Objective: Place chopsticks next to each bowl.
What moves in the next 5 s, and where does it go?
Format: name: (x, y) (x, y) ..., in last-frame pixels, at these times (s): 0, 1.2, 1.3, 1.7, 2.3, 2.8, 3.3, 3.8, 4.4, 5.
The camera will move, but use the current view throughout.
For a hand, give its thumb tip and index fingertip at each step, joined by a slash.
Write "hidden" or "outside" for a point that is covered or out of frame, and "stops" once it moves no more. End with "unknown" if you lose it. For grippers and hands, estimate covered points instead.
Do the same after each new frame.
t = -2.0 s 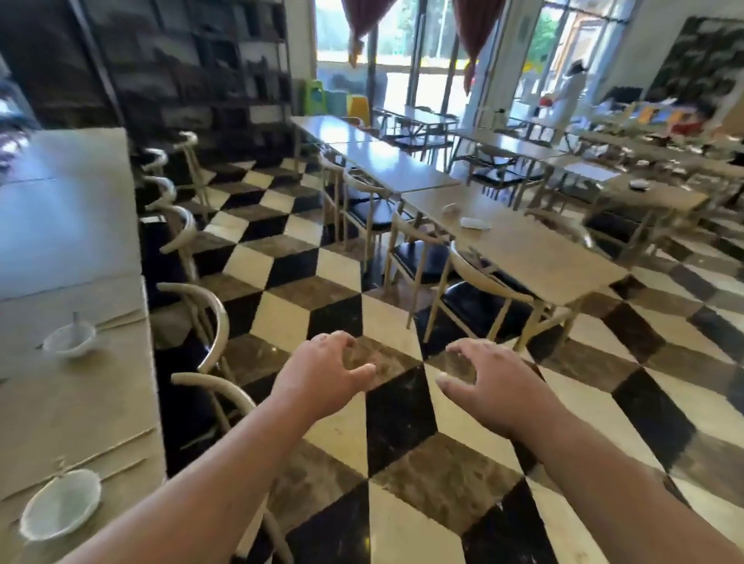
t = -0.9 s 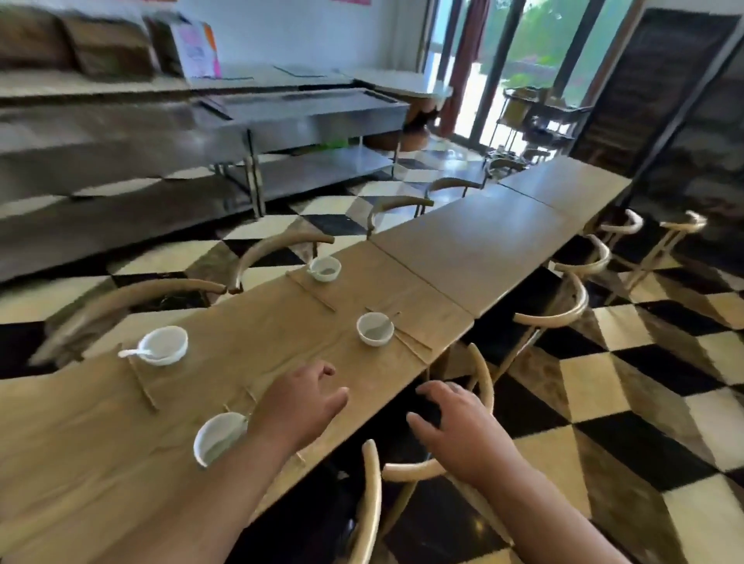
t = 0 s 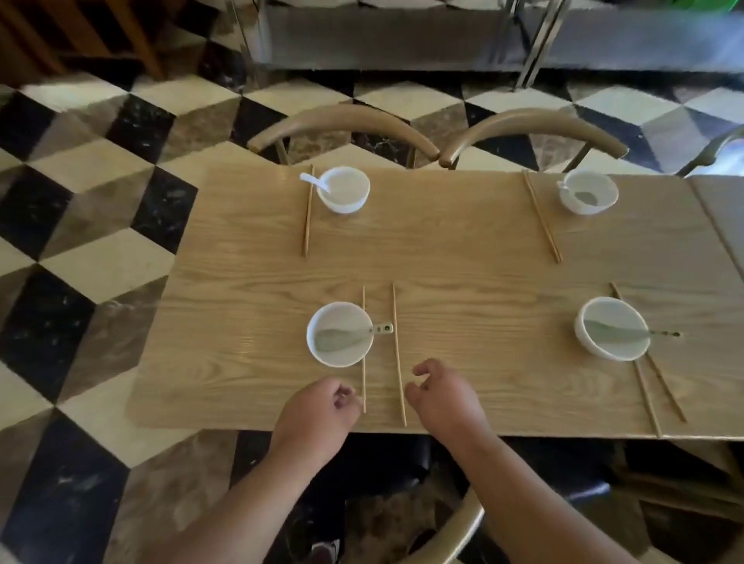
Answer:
wooden chopstick: (364, 348) (381, 349) stops
wooden chopstick: (398, 352) (386, 343) stops
left hand: (360, 394)/(357, 398) (376, 384)/(375, 387) (376, 383)/(375, 388) (375, 386)/(364, 404) (319, 337)/(308, 327) (310, 340)/(309, 324) (303, 343)/(301, 326) (303, 343)/(301, 326) (301, 343)/(300, 326) (335, 330)/(332, 336)
right hand: (410, 384)/(416, 370) (388, 372)/(387, 362) (388, 372)/(386, 362) (386, 368)/(388, 360) (380, 365)/(386, 365) (381, 366)/(385, 369) (381, 364)/(384, 365) (380, 362)/(384, 366) (380, 363)/(384, 366) (413, 358)/(423, 359)

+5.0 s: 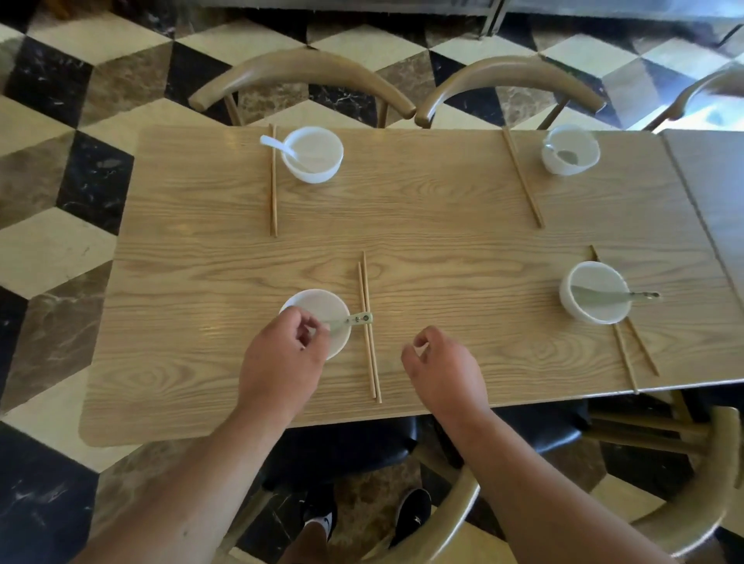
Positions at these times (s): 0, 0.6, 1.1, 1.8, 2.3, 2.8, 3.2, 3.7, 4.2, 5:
white bowl with green spoon: (595, 293) (595, 293) (595, 293) (595, 293) (595, 293) (590, 293) (579, 295) (576, 301) stops
wooden chopstick: (617, 333) (617, 333) (617, 333) (622, 320) (617, 314) stops
left hand: (322, 322)/(319, 329) (602, 357)/(569, 329) (636, 375)/(631, 383) (631, 349)/(622, 345) (628, 352)/(629, 346) (583, 301)/(548, 291) (571, 309)/(550, 287) (565, 317)/(549, 294) stops
right hand: (406, 343)/(415, 341) (677, 366)/(679, 339) (671, 361)/(658, 340) (652, 358)/(637, 346) (650, 356)/(639, 346) (631, 327)/(628, 314) stops

